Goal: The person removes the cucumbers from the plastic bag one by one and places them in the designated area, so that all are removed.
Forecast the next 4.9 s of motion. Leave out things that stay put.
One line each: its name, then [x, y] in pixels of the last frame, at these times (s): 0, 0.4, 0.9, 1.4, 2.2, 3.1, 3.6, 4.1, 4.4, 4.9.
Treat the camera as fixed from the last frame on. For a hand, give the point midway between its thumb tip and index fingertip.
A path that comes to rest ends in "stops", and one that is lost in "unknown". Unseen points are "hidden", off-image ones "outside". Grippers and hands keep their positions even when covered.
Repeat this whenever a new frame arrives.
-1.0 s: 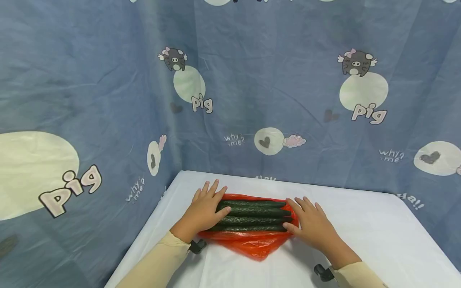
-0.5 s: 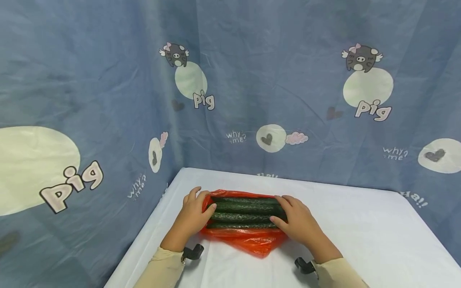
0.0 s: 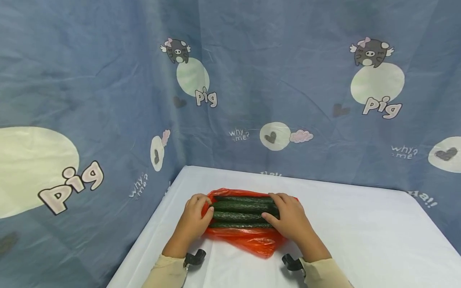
long dark green cucumber: [249, 207] [249, 207] [249, 207] [253, 206] [253, 206] [265, 204] [280, 204] [297, 205] [305, 205] [318, 209]
right hand: [258, 203] [244, 205] [237, 205] [236, 207] [238, 207] [252, 203] [265, 203] [280, 203] [287, 205] [300, 208]

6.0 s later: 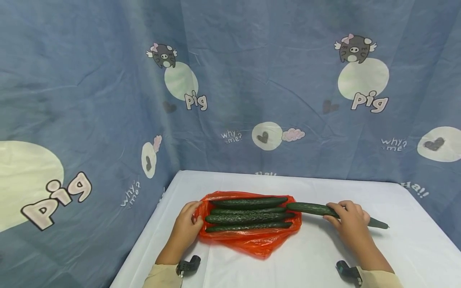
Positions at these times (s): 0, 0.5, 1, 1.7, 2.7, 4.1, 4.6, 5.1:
long dark green cucumber: [337, 212] [347, 213] [354, 212] [354, 214] [355, 218] stops
right hand: [318, 211] [326, 210] [333, 208] [335, 212] [331, 214] [292, 207] [274, 203] [268, 202]

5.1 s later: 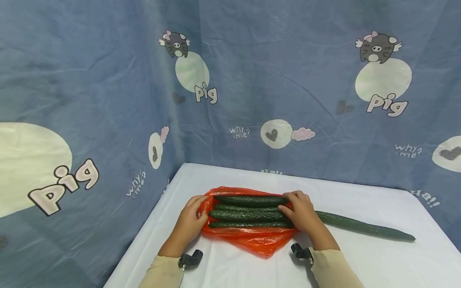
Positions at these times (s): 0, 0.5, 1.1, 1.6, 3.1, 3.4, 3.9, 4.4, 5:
curved dark green cucumber: [254, 202] [254, 202] [254, 202] [253, 202] [255, 203] [261, 205] [274, 209] [289, 211] [312, 216]
right hand: [273, 201] [260, 200] [246, 200] [242, 200] [248, 201] [254, 204] [266, 207] [281, 208] [304, 215]

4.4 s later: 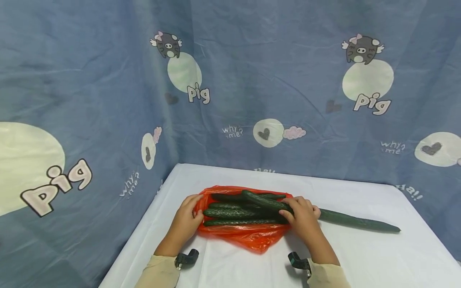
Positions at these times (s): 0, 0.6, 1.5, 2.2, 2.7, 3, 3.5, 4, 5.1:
curved dark green cucumber: [281, 207] [303, 212] [339, 226] [353, 229] stops
right hand: [274, 205] [296, 211] [327, 222] [344, 227] [346, 228] [346, 228] [345, 226] [344, 225] [291, 217]

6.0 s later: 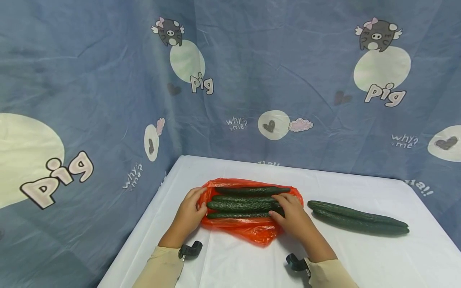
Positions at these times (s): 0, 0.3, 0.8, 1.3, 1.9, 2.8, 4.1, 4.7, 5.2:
right hand: [263, 203] [255, 204] [242, 206] [232, 206] [232, 205] [232, 205] [233, 208] [237, 209] [241, 208]

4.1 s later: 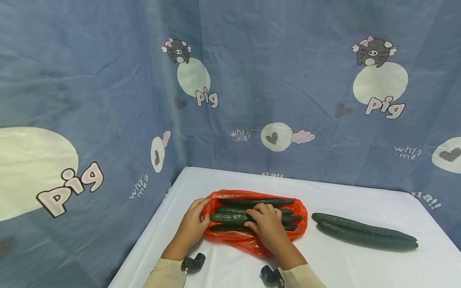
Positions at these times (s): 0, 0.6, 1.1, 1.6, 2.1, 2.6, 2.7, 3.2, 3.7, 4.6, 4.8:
bumpy dark green cucumber: [255, 218] [258, 218] [263, 217] [271, 220] [280, 223] [290, 225] [293, 227] [305, 230] [317, 232] [340, 239] [344, 241]
right hand: [237, 218] [241, 219] [245, 218] [253, 220] [263, 221] [272, 223] [275, 224] [286, 226] [295, 227] [314, 230] [318, 232]

